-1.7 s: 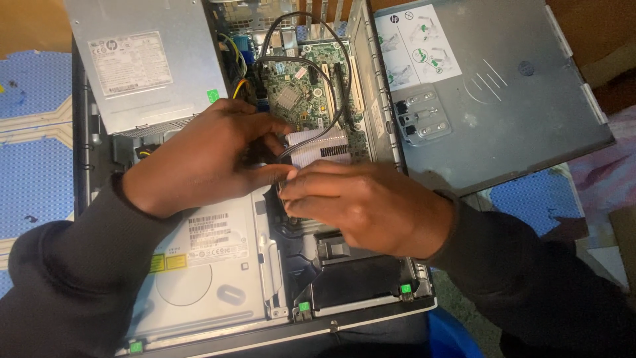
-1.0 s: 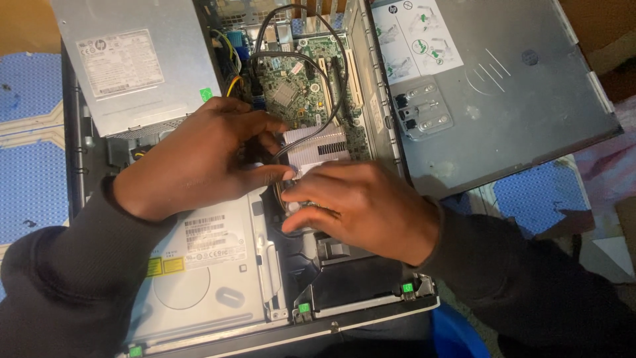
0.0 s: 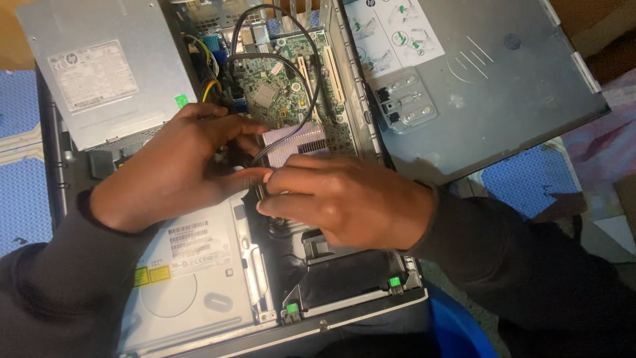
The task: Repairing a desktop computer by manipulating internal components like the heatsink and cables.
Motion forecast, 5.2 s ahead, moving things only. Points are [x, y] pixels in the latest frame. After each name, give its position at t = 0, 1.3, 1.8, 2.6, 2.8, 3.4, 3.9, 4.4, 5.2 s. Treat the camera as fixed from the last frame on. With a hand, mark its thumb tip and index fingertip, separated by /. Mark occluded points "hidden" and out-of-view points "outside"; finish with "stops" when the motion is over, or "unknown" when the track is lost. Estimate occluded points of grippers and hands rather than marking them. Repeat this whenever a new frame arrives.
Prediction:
clear-handled screwdriver: hidden hidden hidden hidden hidden hidden [272, 197] [289, 182] [320, 154]
finned metal CPU heatsink: [295, 145] [295, 141] [293, 142] [295, 143] [295, 145] [292, 142] [292, 143] [292, 144] [293, 161]
left hand: [261, 181]/[265, 131] [261, 181]/[265, 129] [263, 180]/[266, 129] [261, 180]/[264, 126] [261, 181]/[265, 128] [263, 184]/[264, 128] [271, 190]/[270, 122] [257, 189]/[268, 122] [268, 199]/[263, 144]
right hand: [303, 204]/[264, 205] [290, 206]/[261, 206] [273, 221]/[258, 189] [293, 207]/[258, 204] [274, 240]/[254, 217] [273, 216]/[268, 193] [273, 243]/[255, 217] [289, 216]/[261, 220] [337, 129]/[318, 113]

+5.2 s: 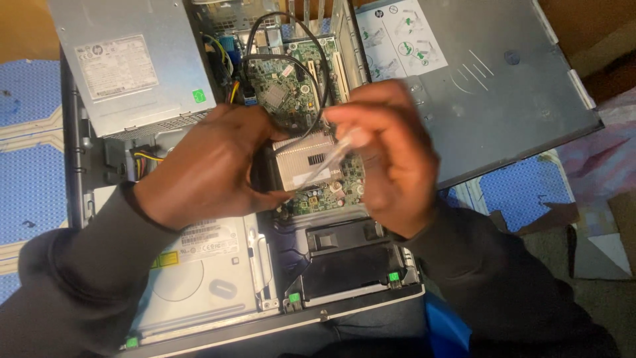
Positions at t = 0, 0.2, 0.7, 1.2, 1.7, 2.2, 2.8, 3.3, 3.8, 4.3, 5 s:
clear-handled screwdriver: [336, 154] [370, 144] [396, 117] hidden hidden hidden hidden hidden [316, 183] [279, 200] hidden
finned metal CPU heatsink: [306, 161] [309, 160] [307, 155] [297, 156] [298, 157] [299, 157] [298, 156] [301, 149] [298, 141] stops
left hand: [280, 197]/[279, 143] [284, 200]/[273, 146] [281, 196]/[283, 131] [273, 196]/[275, 133] [278, 196]/[277, 135] [277, 195]/[287, 125] [285, 196]/[290, 124] [285, 185]/[283, 123] [282, 185]/[283, 119] [276, 185]/[288, 120] [274, 170]/[278, 116]
right hand: [353, 131]/[337, 115] [406, 109]/[399, 95] [364, 110]/[356, 104] [334, 115]/[339, 125] [334, 118]/[342, 126] [341, 124]/[346, 132] [345, 133]/[347, 139] [375, 179]/[363, 168] [302, 207]/[299, 162] [300, 202]/[265, 181] [286, 210]/[286, 187]

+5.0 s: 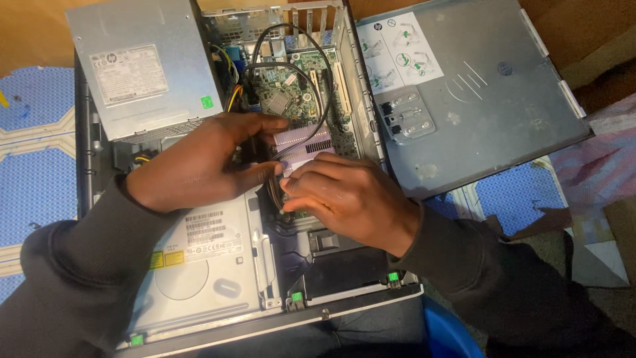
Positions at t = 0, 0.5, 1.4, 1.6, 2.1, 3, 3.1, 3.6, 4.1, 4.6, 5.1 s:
clear-handled screwdriver: hidden hidden hidden [286, 192] [286, 197] [285, 207] [285, 209] [285, 208] [285, 207] [286, 206] [304, 174]
finned metal CPU heatsink: [304, 147] [303, 148] [303, 146] [303, 146] [305, 150] [305, 150] [304, 150] [303, 143] [305, 143] [303, 138] [297, 134]
left hand: [278, 174]/[282, 123] [277, 172]/[283, 122] [271, 173]/[282, 123] [273, 178]/[284, 125] [274, 177]/[283, 127] [275, 179]/[284, 128] [276, 180]/[284, 127] [273, 181]/[285, 126] [282, 190]/[289, 123] [281, 180]/[279, 117] [279, 176]/[278, 111]
right hand: [289, 212]/[289, 190] [289, 207]/[288, 187] [303, 203]/[270, 201] [285, 228]/[267, 203] [302, 209]/[269, 211] [285, 230]/[271, 215] [285, 228]/[266, 210] [284, 216]/[277, 197] [285, 230]/[275, 224] [284, 222]/[274, 203] [301, 188]/[299, 170]

